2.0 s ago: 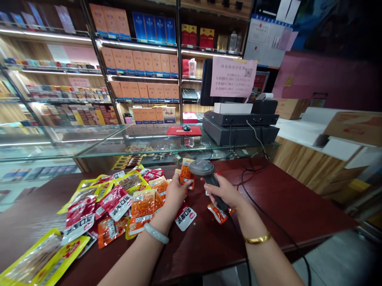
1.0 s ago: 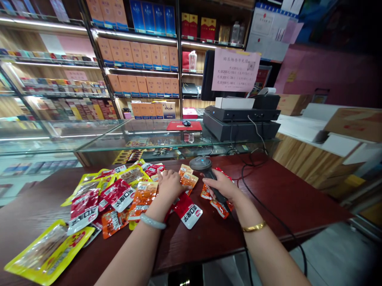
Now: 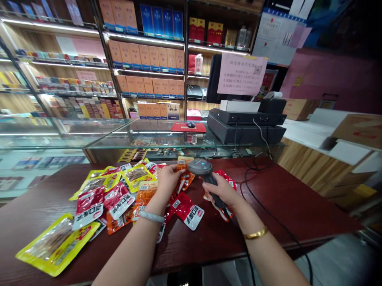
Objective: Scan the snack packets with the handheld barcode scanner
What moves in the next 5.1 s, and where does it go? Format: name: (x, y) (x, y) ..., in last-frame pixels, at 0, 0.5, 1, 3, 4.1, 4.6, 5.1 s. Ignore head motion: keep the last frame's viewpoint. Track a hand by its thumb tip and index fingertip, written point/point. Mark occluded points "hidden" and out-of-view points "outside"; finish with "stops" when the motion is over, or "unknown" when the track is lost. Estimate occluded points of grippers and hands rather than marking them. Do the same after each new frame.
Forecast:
gray handheld barcode scanner: (208, 178) (208, 176) (219, 170) (205, 176) (209, 174) (210, 172) (207, 176)
small orange snack packet: (186, 180) (186, 180) (186, 180) (190, 161) (201, 180) stops
small orange snack packet: (183, 164) (184, 163) (207, 175) hidden hidden hidden hidden
red and white snack packet: (188, 211) (188, 211) (188, 211) (188, 211) (202, 205) (184, 163) (173, 163)
left hand: (183, 169)/(184, 168) (180, 167)/(183, 168) (212, 188)/(211, 174) (190, 175)/(188, 174) (193, 213)/(194, 199) (181, 165)/(176, 168) (169, 162)/(170, 162)
right hand: (201, 185)/(201, 180) (202, 184)/(203, 179) (215, 176)/(216, 181) (198, 183)/(200, 179) (203, 181)/(206, 179) (205, 178)/(205, 174) (200, 182)/(203, 180)

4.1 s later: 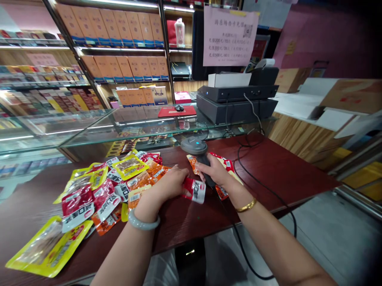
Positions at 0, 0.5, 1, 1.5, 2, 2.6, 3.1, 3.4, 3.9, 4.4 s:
gray handheld barcode scanner: (200, 156) (201, 155) (198, 159) stops
red and white snack packet: (193, 189) (169, 149) (157, 151) (150, 150) (153, 150) hidden hidden hidden hidden hidden
small orange snack packet: hidden hidden hidden hidden hidden (151, 168) (153, 162) (154, 158) (156, 151) (158, 154)
left hand: (188, 196)/(188, 183) (170, 151)/(166, 156) (156, 150)/(158, 150) (156, 144)/(158, 159) (160, 145)/(160, 156) (186, 162)/(187, 154) (179, 179)/(170, 169) (174, 172)/(171, 169) (153, 148)/(151, 145) (140, 149)/(143, 155)
right hand: (194, 165)/(198, 162) (195, 161)/(196, 157) (191, 167)/(195, 164) (188, 171)/(193, 170) (188, 171)/(194, 169) stops

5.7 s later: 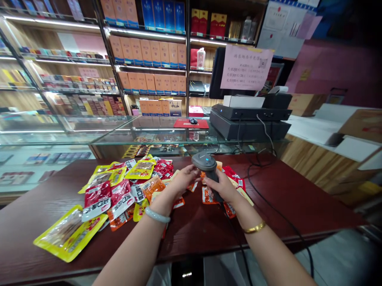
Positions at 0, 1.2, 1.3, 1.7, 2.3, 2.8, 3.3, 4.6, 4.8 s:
gray handheld barcode scanner: (209, 172) (209, 172) (209, 172) (207, 172) (207, 173) (203, 177) stops
small orange snack packet: (209, 168) (222, 164) (222, 164) (222, 164) (222, 164) (222, 164) (222, 164) hidden hidden
small orange snack packet: (193, 185) (193, 185) (193, 185) (189, 172) (183, 160) (177, 154) (186, 154) (234, 168) (234, 168)
small orange snack packet: hidden hidden hidden hidden (150, 187) (150, 187) (150, 187) (179, 165) (179, 163)
left hand: (202, 172)/(202, 169) (174, 164)/(173, 162) (177, 167)/(171, 163) (187, 179)/(184, 169) (175, 161)/(175, 166) (173, 156)/(171, 164) (184, 160)/(181, 164) (168, 157)/(167, 163) (170, 158)/(171, 160)
right hand: (202, 179)/(206, 177) (202, 179)/(207, 177) (201, 180)/(207, 177) (200, 180)/(205, 177) (199, 181)/(204, 179) (196, 186)/(201, 184) (197, 186)/(201, 183) stops

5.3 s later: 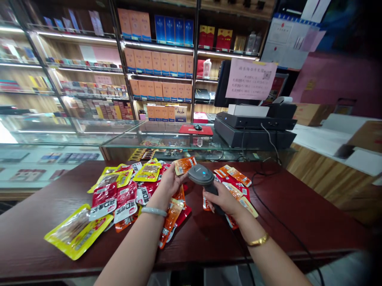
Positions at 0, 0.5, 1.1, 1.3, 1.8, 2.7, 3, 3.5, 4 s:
gray handheld barcode scanner: (207, 184) (207, 184) (208, 183) (209, 183) (209, 182) (214, 177) (212, 178) (210, 180) (209, 181)
small orange snack packet: (179, 193) (179, 193) (179, 193) (179, 193) (185, 184) (197, 167) (191, 167) (191, 167) (211, 184)
left hand: (175, 163)/(181, 160) (174, 162)/(180, 158) (187, 167)/(185, 166) (186, 189)/(178, 183) unknown
right hand: (201, 194)/(205, 191) (201, 193)/(205, 191) (203, 192)/(206, 190) (203, 192)/(206, 190) (202, 191)/(205, 189) (207, 182)/(207, 177) (203, 185)/(205, 179) (202, 187)/(206, 187) (201, 189)/(204, 187)

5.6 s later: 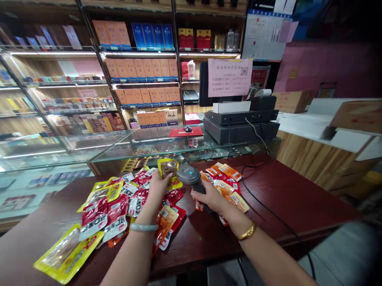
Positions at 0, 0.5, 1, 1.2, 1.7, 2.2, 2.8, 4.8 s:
small yellow snack packet: hidden (177, 173) (199, 183) (213, 182) stops
red and white snack packet: hidden hidden hidden (150, 186) (152, 184) (167, 186) (189, 189) (188, 194)
red and white snack packet: hidden hidden hidden (158, 175) (158, 175) (158, 175) (158, 175) (172, 172)

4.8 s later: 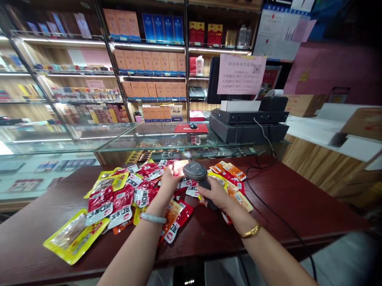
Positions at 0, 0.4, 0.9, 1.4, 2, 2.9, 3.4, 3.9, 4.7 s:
gray handheld barcode scanner: (201, 180) (201, 181) (200, 181) (191, 171) (188, 168) (211, 175) (220, 185) (221, 189) (213, 192)
red and white snack packet: (176, 167) (173, 167) (220, 169) (220, 169) (220, 169) hidden hidden hidden hidden
red and white snack packet: hidden hidden (168, 164) (171, 164) (170, 163) (192, 171) (201, 172) hidden hidden
small orange snack packet: hidden hidden hidden hidden (172, 175) (172, 175) (172, 175) (180, 174) (193, 171)
left hand: (185, 174)/(179, 168) (177, 165)/(173, 172) (183, 168)/(182, 166) (171, 159)/(173, 159) (173, 169)/(169, 161) (196, 171)/(191, 170) (207, 180)/(201, 173) (186, 178)/(179, 166) (190, 180)/(188, 183)
right hand: (194, 188)/(198, 186) (193, 189)/(198, 187) (195, 189)/(198, 186) (185, 176)/(187, 175) (181, 168)/(184, 169) (203, 178)/(207, 178) (210, 187)/(213, 187) (213, 192)/(216, 192) (204, 197)/(207, 195)

